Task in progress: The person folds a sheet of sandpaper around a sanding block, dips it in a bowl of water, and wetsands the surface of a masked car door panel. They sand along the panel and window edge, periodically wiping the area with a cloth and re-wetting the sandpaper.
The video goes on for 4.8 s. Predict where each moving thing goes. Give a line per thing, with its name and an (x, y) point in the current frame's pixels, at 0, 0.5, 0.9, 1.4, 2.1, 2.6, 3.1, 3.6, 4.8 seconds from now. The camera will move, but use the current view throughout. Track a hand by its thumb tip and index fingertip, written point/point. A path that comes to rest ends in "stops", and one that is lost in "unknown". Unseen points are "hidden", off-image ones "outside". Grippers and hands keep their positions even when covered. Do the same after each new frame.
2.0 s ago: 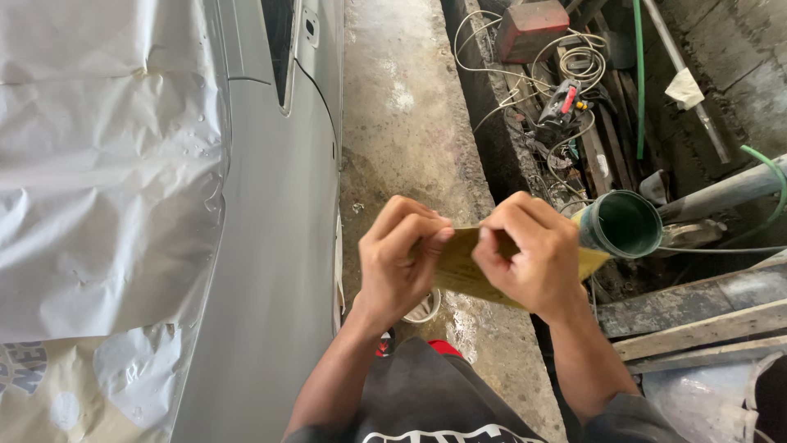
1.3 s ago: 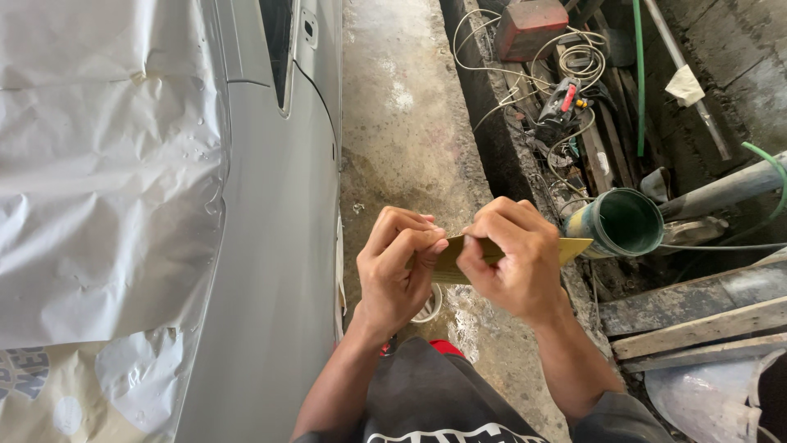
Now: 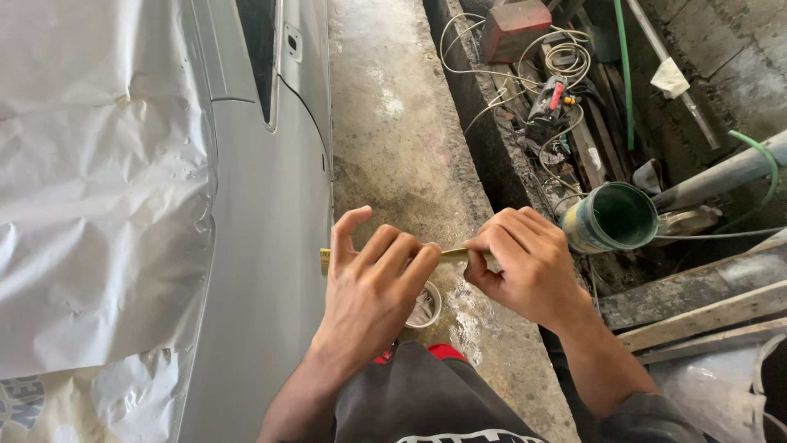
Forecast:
large folded yellow sandpaper sheet: (445, 256) (427, 251) (414, 240) (434, 263) (457, 266) (515, 249) (492, 264) (491, 272) (388, 274)
left hand: (420, 261)/(429, 256) (387, 254)/(402, 249) (392, 245)/(398, 237) (422, 250)/(427, 238) (389, 256)/(382, 255) (352, 237)/(349, 239) (410, 240)/(417, 240) (391, 243)/(394, 244) (345, 266)/(348, 263)
right hand: (471, 246)/(479, 249) (524, 233)/(531, 234) (545, 217)/(546, 225) (444, 235)/(448, 230) (470, 256)/(473, 248) (543, 237)/(556, 237) (526, 254)/(538, 254) (540, 257)/(547, 256) (410, 246)/(409, 241)

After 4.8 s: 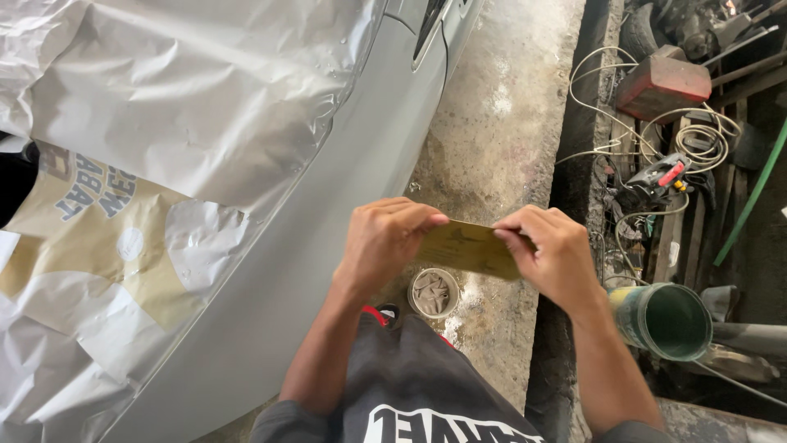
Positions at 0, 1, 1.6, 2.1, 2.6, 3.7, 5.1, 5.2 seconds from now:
large folded yellow sandpaper sheet: (467, 249) (476, 273) (433, 240) (431, 232) (147, 282) (170, 251) hidden hidden
small sandpaper piece with printed yellow back: hidden (89, 89) (89, 89) (89, 89) (89, 89) hidden (421, 287) (420, 290)
left hand: (435, 221)/(438, 220) (462, 257)/(461, 252) (353, 210)/(357, 214) (319, 203)/(338, 216) (55, 311)/(55, 319) (200, 179)/(157, 165) (402, 299)/(414, 306) (401, 302)/(413, 309)
right hand: (497, 235)/(499, 230) (469, 258)/(470, 251) (552, 234)/(557, 233) (502, 255)/(508, 221) (519, 296)/(524, 275) (503, 371)/(507, 355) (425, 295)/(425, 298) (418, 304)/(418, 308)

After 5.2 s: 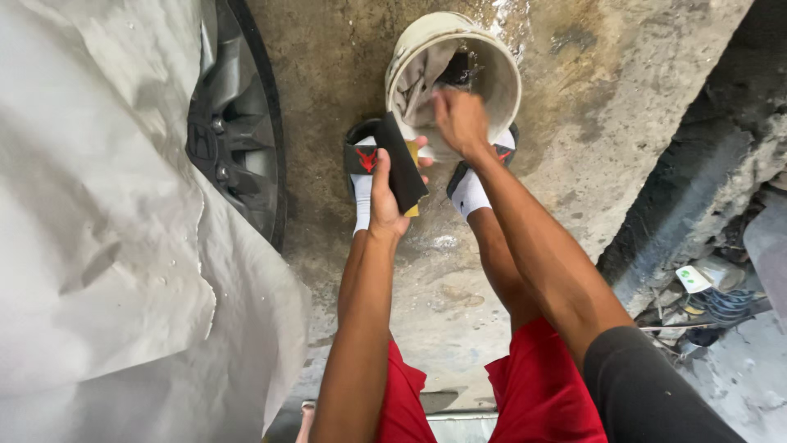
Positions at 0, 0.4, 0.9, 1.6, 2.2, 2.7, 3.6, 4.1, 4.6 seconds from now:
small sandpaper piece with printed yellow back: (401, 164) (401, 162) (409, 155) (350, 184) (371, 174) (351, 196) (437, 175) (468, 186) (434, 196)
worn wet sandpaper with plain orange back: hidden hidden (494, 112) (430, 119) (417, 129) (407, 149) (489, 157) (469, 155) (445, 167)
black sanding block: hidden hidden (502, 114) (453, 121) (464, 117) hidden hidden hidden hidden
left hand: (379, 139)/(413, 125) (379, 136)/(416, 124) (391, 119)/(439, 88) (323, 149)/(367, 123) (367, 127)/(413, 113) (336, 155)/(377, 130) (408, 130)/(441, 103) (424, 151)/(453, 94) (398, 166)/(430, 105)
right hand: (426, 81)/(430, 83) (441, 81)/(461, 73) (529, 109)/(523, 84) (471, 121)/(476, 110) (481, 103)/(483, 95) (439, 53)/(448, 64) (492, 139)/(513, 101) (465, 146)/(513, 112) (473, 169)/(476, 154)

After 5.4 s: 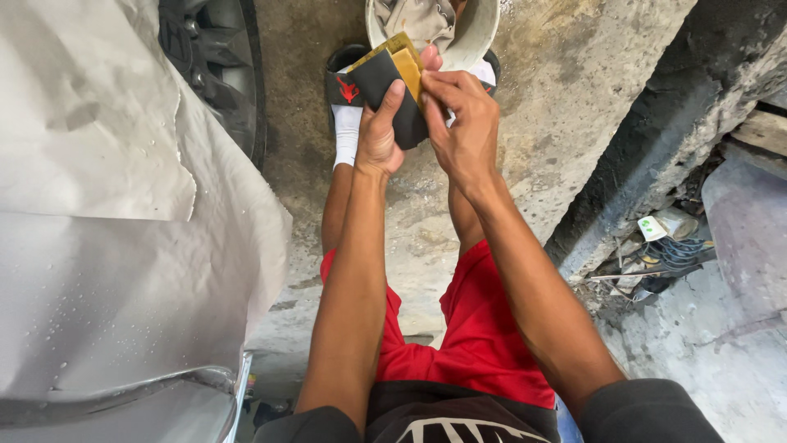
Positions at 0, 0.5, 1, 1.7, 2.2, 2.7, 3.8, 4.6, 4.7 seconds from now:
small sandpaper piece with printed yellow back: (386, 89) (395, 75) (442, 63) (364, 112) (360, 109) (372, 108) (396, 96) (418, 66) (421, 64)
worn wet sandpaper with plain orange back: (408, 74) (419, 69) (408, 82) (392, 100) (391, 91) (394, 93) (413, 77) (430, 53) (416, 47)
left hand: (403, 76)/(425, 41) (412, 67)/(422, 45) (410, 49)/(429, 18) (310, 88)/(400, 43) (303, 90)/(399, 36) (315, 90)/(407, 40) (368, 65)/(422, 35) (381, 56)/(456, 52) (388, 57)/(438, 38)
right hand: (429, 96)/(424, 74) (415, 118)/(431, 56) (439, 84)/(441, 68) (421, 107)/(428, 74) (385, 131)/(418, 68) (388, 135)/(420, 69) (398, 104)/(428, 52) (426, 85)/(442, 37) (433, 78)/(443, 35)

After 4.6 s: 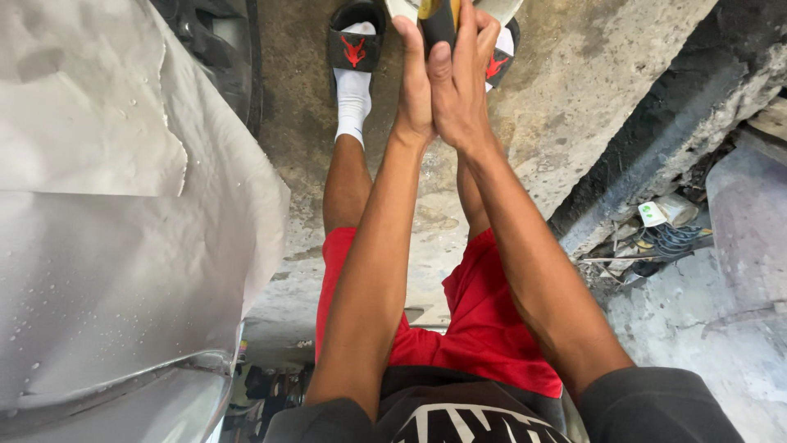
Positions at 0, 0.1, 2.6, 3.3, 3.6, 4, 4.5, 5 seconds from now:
small sandpaper piece with printed yellow back: (438, 27) (441, 26) hidden hidden hidden (219, 12) outside hidden
worn wet sandpaper with plain orange back: (453, 12) (436, 5) hidden hidden hidden outside outside hidden
left hand: (398, 13)/(482, 14) (406, 15)/outside unknown

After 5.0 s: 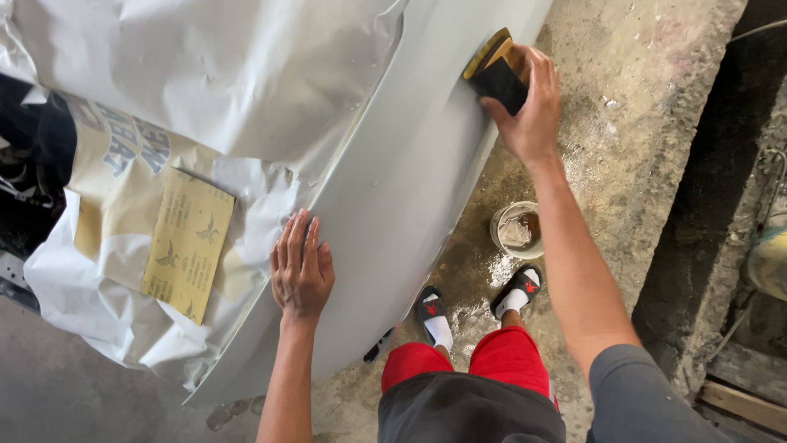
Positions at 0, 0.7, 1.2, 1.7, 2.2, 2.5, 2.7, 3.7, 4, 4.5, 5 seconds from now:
small sandpaper piece with printed yellow back: (496, 76) (410, 205) (398, 241) (417, 274) (433, 264) (434, 259) (434, 258) (439, 255) (440, 253) (450, 247) (472, 263)
worn wet sandpaper with plain orange back: (502, 55) (415, 186) (423, 230) (436, 266) (438, 268) (440, 265) (440, 264) (439, 262) (439, 259) (440, 265) (454, 279)
left hand: (322, 241)/(315, 218) (377, 240)/(339, 214) (421, 238)/(407, 215) (430, 272)/(413, 224) (458, 274)/(420, 233) (458, 262)/(413, 224) (459, 265)/(413, 221) (459, 261)/(426, 220) (458, 262)/(425, 219) (463, 272)/(416, 219) (465, 284)/(447, 232)
right hand: (480, 91)/(524, 38) (403, 227)/(437, 183) (430, 258)/(430, 217) (454, 269)/(448, 248) (465, 269)/(458, 260) (467, 266)/(465, 260) (467, 265)/(466, 260) (466, 279)/(464, 257) (461, 279)/(463, 255) (467, 267)/(470, 266) (484, 273)/(488, 270)

